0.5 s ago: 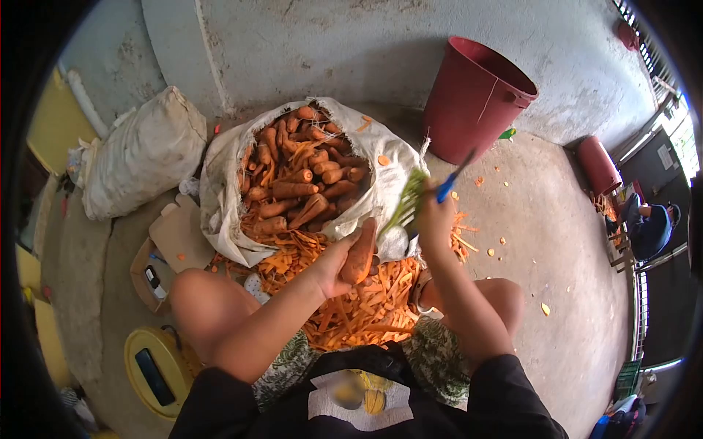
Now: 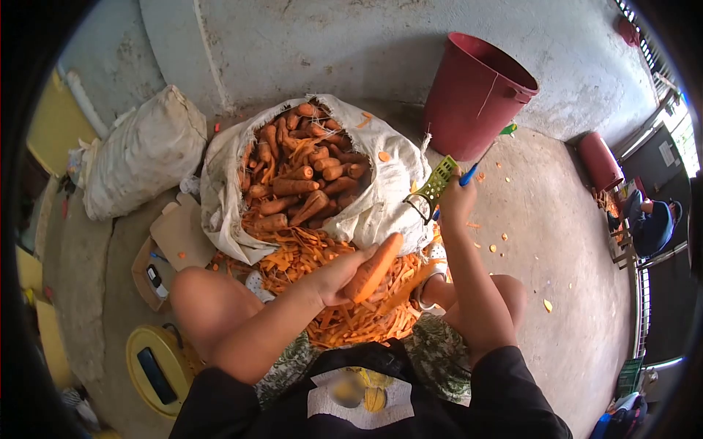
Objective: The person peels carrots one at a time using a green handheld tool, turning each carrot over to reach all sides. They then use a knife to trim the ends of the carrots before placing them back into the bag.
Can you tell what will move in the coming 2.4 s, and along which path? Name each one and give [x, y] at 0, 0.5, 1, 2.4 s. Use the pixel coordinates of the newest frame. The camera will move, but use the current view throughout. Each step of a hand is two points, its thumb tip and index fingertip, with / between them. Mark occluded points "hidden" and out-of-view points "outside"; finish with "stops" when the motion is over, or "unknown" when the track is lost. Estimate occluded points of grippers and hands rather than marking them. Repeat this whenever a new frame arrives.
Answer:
green handheld peeler: [434, 188] [389, 213] [370, 236] [373, 229]
blue-handled knife: [476, 166] [423, 192] [404, 201] [406, 197]
left hand: [373, 246]/[387, 262] [371, 242]/[385, 257] [361, 231]/[379, 239] [362, 234]/[379, 244]
right hand: [456, 169]/[449, 180] [410, 190]/[409, 196] [387, 201]/[387, 213] [390, 198]/[393, 214]

